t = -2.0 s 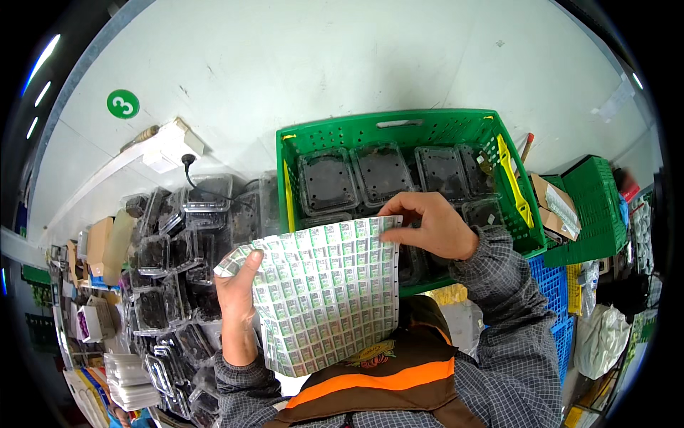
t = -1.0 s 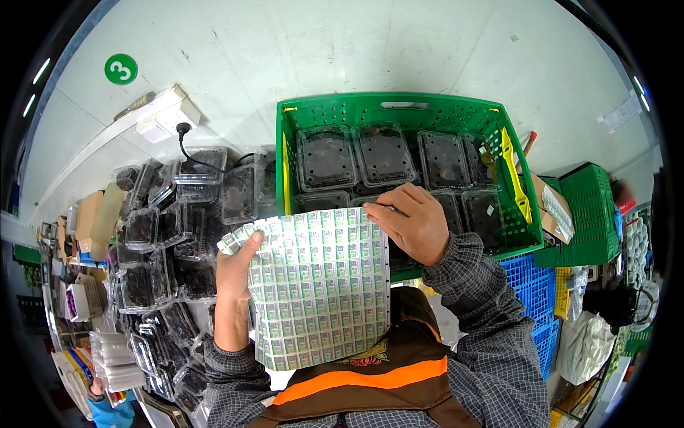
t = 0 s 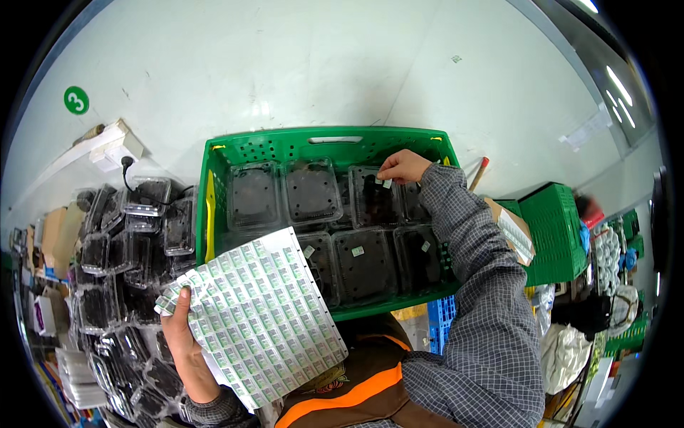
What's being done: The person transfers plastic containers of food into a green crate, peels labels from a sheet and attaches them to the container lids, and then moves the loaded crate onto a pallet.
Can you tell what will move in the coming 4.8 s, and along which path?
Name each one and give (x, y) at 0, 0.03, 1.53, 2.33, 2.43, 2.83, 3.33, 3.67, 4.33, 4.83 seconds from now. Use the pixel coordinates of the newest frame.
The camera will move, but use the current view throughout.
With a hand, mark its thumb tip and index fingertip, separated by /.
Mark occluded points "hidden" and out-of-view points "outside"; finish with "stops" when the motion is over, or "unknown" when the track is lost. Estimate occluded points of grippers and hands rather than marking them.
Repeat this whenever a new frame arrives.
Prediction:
sheet of labels: (262, 316) (261, 316) (264, 323) (261, 326) (263, 324) (261, 329) (237, 344) (230, 389) (237, 380) (221, 386)
small green and white label: (387, 183) (386, 183) (371, 179) stops
small green and white label: (379, 181) (378, 180) (330, 165) (294, 173) stops
small green and white label: hidden hidden hidden hidden hidden (240, 247) (244, 188) (254, 168) hidden hidden
left hand: (184, 291)/(183, 282) (183, 293)/(182, 284) (184, 306)/(185, 299) (186, 310)/(186, 306) (186, 311)/(186, 308) (187, 317)/(186, 310) (169, 359)/(170, 354) (178, 412)/(179, 405) (202, 402)/(204, 398) (162, 381)/(165, 391)
right hand: (379, 176)/(382, 178) (377, 176)/(381, 177) (329, 163)/(326, 156) (256, 263)/(238, 243) (259, 259)/(242, 243) (254, 259)/(242, 246) (244, 188)/(241, 188) (246, 164)/(252, 165) (200, 182)/(201, 176) (175, 334)/(185, 314)

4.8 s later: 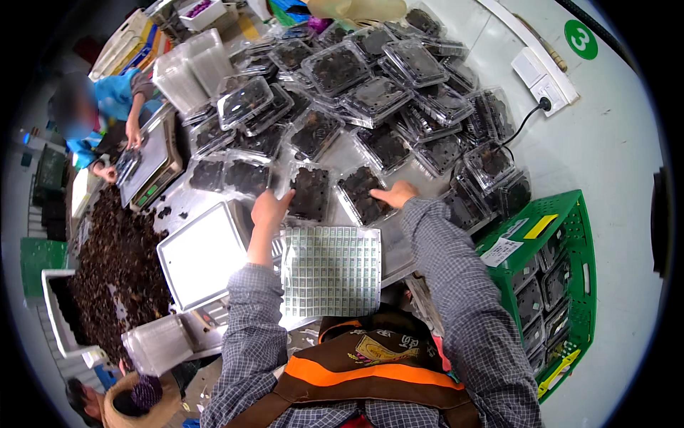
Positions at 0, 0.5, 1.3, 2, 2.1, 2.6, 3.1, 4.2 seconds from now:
clear container of dark food: (309, 193) (303, 165) (356, 142) (313, 131) (312, 133) (315, 134) (364, 145) (569, 243)
clear container of dark food: (363, 195) (414, 207) (412, 186) (367, 168) (363, 172) (413, 209) (574, 234) (565, 310)
clear container of dark food: hidden hidden hidden (347, 205) (344, 209) (396, 234) (543, 258) hidden
left hand: (289, 197)/(270, 202) (299, 169)/(289, 162) (349, 144)/(352, 145) (312, 132)/(322, 133) (310, 134)/(322, 136) (304, 133)/(314, 133) (360, 148)/(355, 137) (581, 277)/(581, 264)
right hand: (367, 196)/(388, 195) (423, 215)/(426, 210) (422, 189)/(413, 195) (375, 173)/(373, 172) (371, 177)/(372, 176) (425, 238)/(436, 217) (587, 255)/(583, 248) (577, 313)/(581, 315)

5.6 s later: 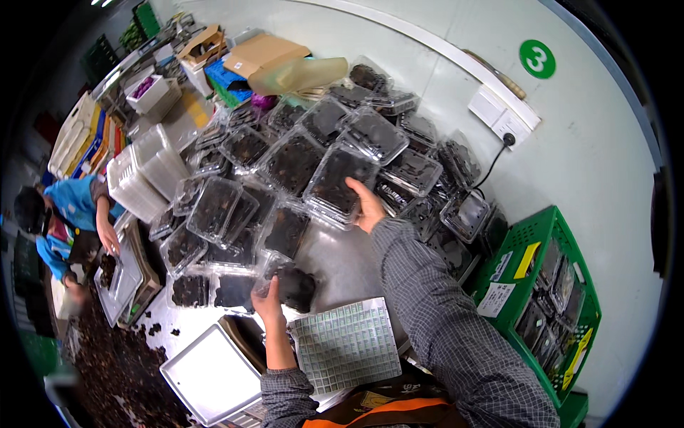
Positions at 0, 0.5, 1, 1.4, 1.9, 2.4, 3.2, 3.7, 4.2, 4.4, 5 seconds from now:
clear container of dark food: (286, 287) (339, 264) (529, 306) (527, 312) stops
clear container of dark food: (341, 180) (488, 275) (548, 334) (550, 345) (555, 361) stops
clear container of dark food: (333, 209) (454, 318) (538, 342) (543, 336) stops
clear container of dark food: hidden hidden hidden hidden (255, 280) (310, 298) (578, 332) (572, 328) (582, 333) stops
clear container of dark food: hidden hidden hidden hidden (287, 353) (293, 355) (454, 372) (578, 343) (588, 374) (571, 373) (563, 377)
left hand: (274, 279)/(263, 279) (289, 254)/(289, 230) (542, 294)/(540, 254) (534, 303)/(541, 283) (285, 328)/(266, 315) (297, 344)/(279, 328) (233, 305)/(202, 290) (559, 356)/(573, 305) (564, 383)/(572, 390) (546, 384)/(552, 385) (560, 339)/(568, 313)
right hand: (351, 181)/(345, 182) (496, 294)/(484, 276) (562, 339)/(556, 333) (563, 349)/(555, 347) (465, 347)/(462, 337) (316, 285)/(332, 265) (581, 345)/(579, 331) (572, 335)/(567, 336) (589, 370)/(587, 362) (572, 378)/(574, 370) (558, 340)/(573, 325)

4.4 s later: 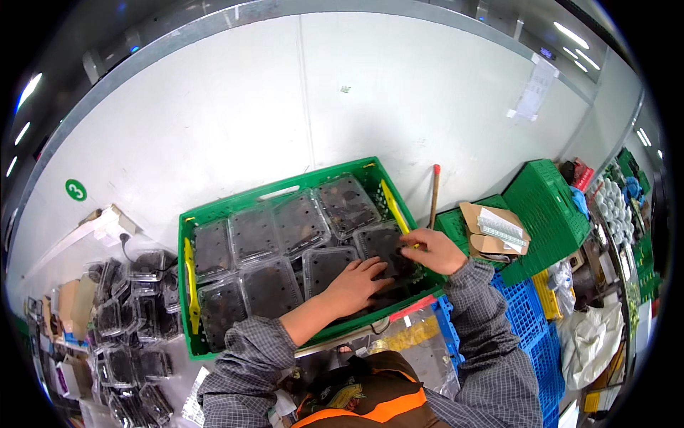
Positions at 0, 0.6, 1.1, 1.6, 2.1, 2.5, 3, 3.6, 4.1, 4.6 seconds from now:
sheet of labels: (196, 398) (196, 398) (196, 398) (196, 398) (218, 409) (209, 410) outside outside outside outside
clear container of dark food: (385, 255) (379, 270) stops
left hand: (377, 294)/(391, 282) (346, 240)/(324, 213) (201, 257)/(206, 249) (203, 414)/(201, 415) (201, 410)/(190, 410) (191, 408)/(189, 408) outside outside outside outside/(175, 425)
right hand: (408, 245)/(406, 232) (354, 238)/(355, 205) (330, 245)/(328, 240) (237, 393)/(242, 398) outside (202, 418)/outside (181, 416)/(157, 400) (193, 423)/(186, 413) (214, 422)/(209, 414) (201, 417)/(186, 411)

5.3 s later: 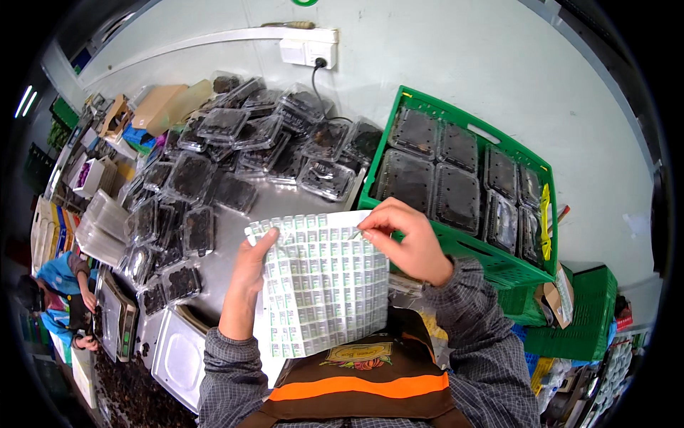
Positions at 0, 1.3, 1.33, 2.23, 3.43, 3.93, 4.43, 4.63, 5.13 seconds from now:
sheet of labels: (323, 282) (399, 298) (402, 296) (472, 264) (453, 263) (464, 261) (464, 265) (470, 260) (479, 256)
small green and white label: (356, 233) (404, 163) stops
small green and white label: hidden hidden hidden hidden (529, 231) (515, 230) (515, 230) (515, 230) hidden
small green and white label: hidden hidden hidden hidden hidden hidden (510, 157) (492, 160) (531, 158)
left hand: (273, 233)/(279, 230) (336, 278)/(336, 275) (340, 277)/(339, 275) (442, 219)/(435, 210) (408, 216)/(405, 212) (430, 214)/(427, 207) (433, 214)/(429, 210) (446, 209)/(441, 206) (468, 202)/(460, 200)
right hand: (373, 232)/(371, 225) (452, 182)/(453, 172) (453, 180)/(455, 169) (516, 214)/(511, 196) (539, 228)/(539, 227) (532, 173)/(529, 166) (506, 157)/(501, 144) (490, 158)/(485, 146) (485, 195)/(474, 184)

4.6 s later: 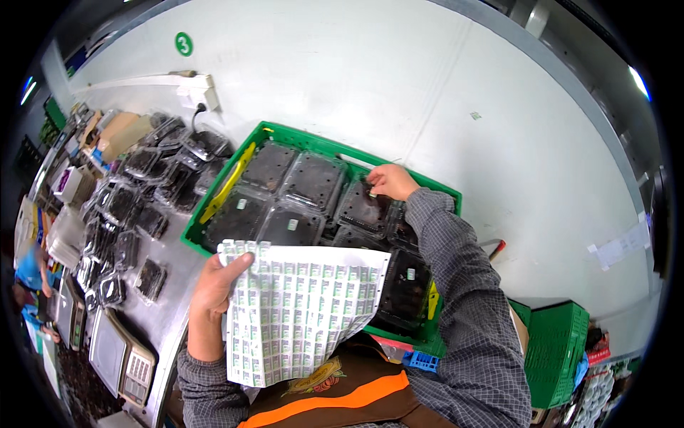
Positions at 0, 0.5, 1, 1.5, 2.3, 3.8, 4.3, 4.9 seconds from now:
sheet of labels: (299, 310) (293, 309) (278, 298) (159, 219) (191, 211) hidden hidden hidden
green crate with yellow handles: (326, 235) (326, 235) (326, 235) (326, 235) (326, 235) (347, 427) outside outside
clear container of dark food: (268, 166) (268, 166) (268, 166) (268, 166) (268, 166) (374, 388) outside hidden
clear container of dark food: (364, 208) (364, 208) (364, 208) (364, 208) (364, 208) outside outside hidden
clear container of dark food: (314, 182) (314, 182) (314, 182) (314, 182) (314, 182) (377, 418) outside hidden
clear container of dark food: (236, 218) (236, 218) (236, 218) (236, 218) (236, 218) (301, 407) outside outside
clear container of dark food: (358, 242) (358, 242) (358, 242) (358, 242) (358, 242) outside outside hidden
clear container of dark food: (291, 230) (291, 230) (291, 230) (291, 230) (291, 230) (296, 427) outside outside
clear container of dark food: (403, 227) (403, 227) (403, 227) (403, 227) hidden outside outside hidden
clear container of dark food: (406, 287) (406, 287) (406, 287) hidden hidden outside outside hidden
small green and white label: (242, 203) (242, 203) (242, 203) (242, 203) (242, 203) hidden outside outside
small green and white label: (292, 225) (292, 225) (292, 225) (292, 225) (292, 225) hidden outside outside
small green and white label: (410, 274) hidden hidden hidden hidden outside outside hidden
small green and white label: (427, 211) (427, 211) (427, 211) (427, 211) hidden outside outside hidden
small green and white label: (373, 194) (359, 195) (359, 195) hidden hidden hidden hidden hidden
small green and white label: hidden (259, 243) (260, 220) (328, 174) (310, 160) outside outside hidden
left hand: (248, 257)/(253, 252) (254, 253)/(259, 249) (228, 237)/(236, 247) (123, 210)/(137, 207) (171, 174)/(169, 170) (368, 360)/(377, 340) outside unknown
right hand: (376, 191)/(371, 177) (272, 246)/(270, 232) (270, 214)/(269, 208) (329, 173)/(348, 175) (342, 160)/(353, 149) outside outside unknown

